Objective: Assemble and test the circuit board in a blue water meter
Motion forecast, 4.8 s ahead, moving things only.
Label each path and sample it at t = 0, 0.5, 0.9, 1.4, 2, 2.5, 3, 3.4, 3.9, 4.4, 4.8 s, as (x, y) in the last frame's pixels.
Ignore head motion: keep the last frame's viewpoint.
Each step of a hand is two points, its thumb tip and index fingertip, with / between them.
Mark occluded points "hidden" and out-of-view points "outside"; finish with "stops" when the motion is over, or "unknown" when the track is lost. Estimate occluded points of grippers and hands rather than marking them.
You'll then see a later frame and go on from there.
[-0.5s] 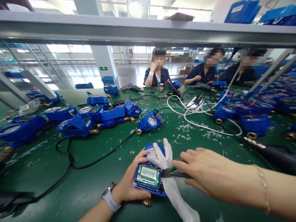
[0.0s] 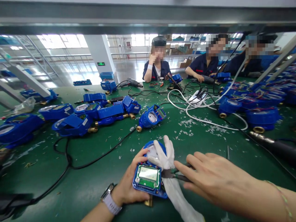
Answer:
blue water meter with exposed circuit board: (150, 171) (153, 171) (151, 170) (150, 170) (157, 175) (157, 175) (157, 175) (155, 171) (151, 170) (152, 170) (150, 168)
dark-handled cutting pliers: (177, 174) (179, 174) (186, 174) (188, 151) (186, 162) stops
white work glove with yellow cuff: (172, 183) (172, 183) (172, 183) (172, 183) (176, 186) (174, 182) (170, 181) (166, 180) (170, 184) (174, 186) (173, 185)
left hand: (148, 204)/(147, 160) (152, 202)/(150, 161) (149, 201)/(147, 159) (149, 201)/(145, 155) (165, 156)/(163, 157) (173, 162)/(174, 162) (163, 165)/(167, 168) (161, 188)/(165, 156) (158, 192)/(157, 168) (162, 193)/(155, 164) (152, 184)/(145, 156)
right hand: (186, 183)/(179, 168) (191, 183)/(181, 168) (195, 183)/(193, 172) (196, 156)/(193, 150) (175, 200)/(167, 179) (164, 204)/(164, 175) (159, 200)/(159, 170) (159, 200)/(161, 176) (163, 201)/(158, 162) (163, 194)/(160, 166) (168, 190)/(163, 163)

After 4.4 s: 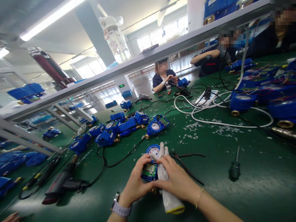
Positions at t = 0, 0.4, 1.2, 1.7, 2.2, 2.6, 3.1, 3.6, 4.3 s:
blue water meter with exposed circuit board: (151, 166) (151, 165) (152, 165) (152, 164) (158, 165) (160, 167) (153, 174) (152, 175) (149, 176)
white work glove with yellow cuff: (165, 178) (165, 177) (166, 177) (165, 176) (171, 178) (173, 182) (167, 190) stops
left hand: (157, 182)/(152, 161) (151, 177)/(146, 156) (147, 177)/(146, 162) (145, 175)/(146, 163) (148, 176)/(148, 163) (151, 180)/(149, 164) (140, 185)/(144, 173) (140, 186)/(143, 172) (150, 192)/(139, 169)
right hand: (157, 183)/(156, 163) (162, 181)/(159, 162) (162, 180)/(160, 161) (163, 177)/(162, 161) (176, 177)/(174, 168) (176, 180)/(174, 173) (174, 185)/(170, 174) (201, 193)/(198, 183) (243, 194)/(239, 182)

